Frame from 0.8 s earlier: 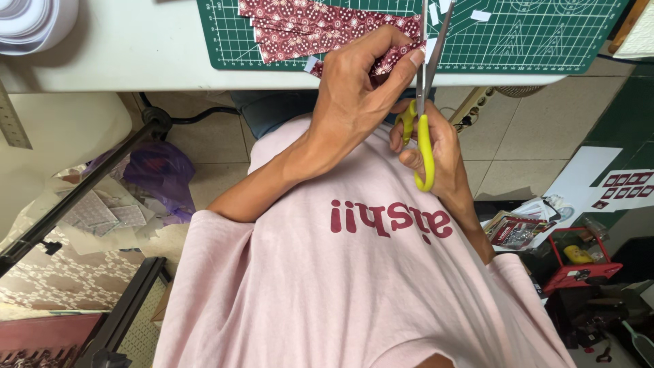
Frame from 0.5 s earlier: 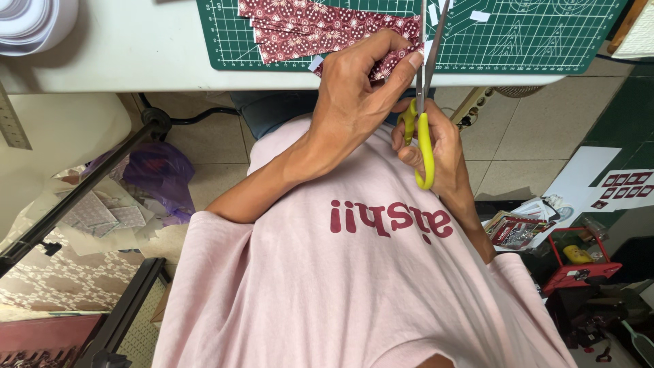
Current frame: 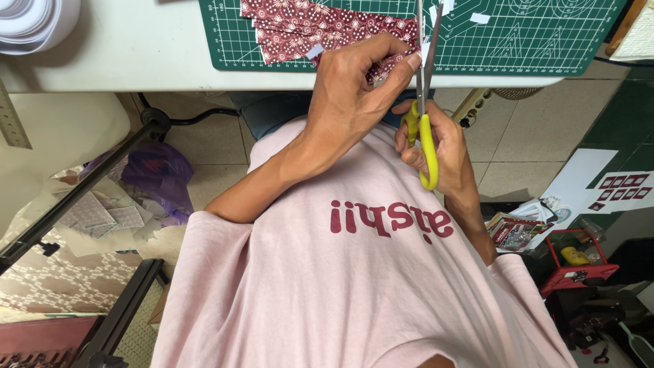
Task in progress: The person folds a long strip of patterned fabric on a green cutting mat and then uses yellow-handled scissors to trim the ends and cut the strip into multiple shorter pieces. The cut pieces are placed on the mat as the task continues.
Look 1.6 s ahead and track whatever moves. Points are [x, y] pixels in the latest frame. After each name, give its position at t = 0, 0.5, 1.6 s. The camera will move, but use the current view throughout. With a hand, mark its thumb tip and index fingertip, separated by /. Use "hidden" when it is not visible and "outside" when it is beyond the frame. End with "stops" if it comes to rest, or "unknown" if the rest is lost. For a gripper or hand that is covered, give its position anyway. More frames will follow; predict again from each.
left hand: [417, 58]/[408, 64] [416, 61]/[408, 61] [417, 54]/[413, 51]
right hand: [401, 158]/[397, 113] [398, 157]/[398, 117] [396, 143]/[404, 122]

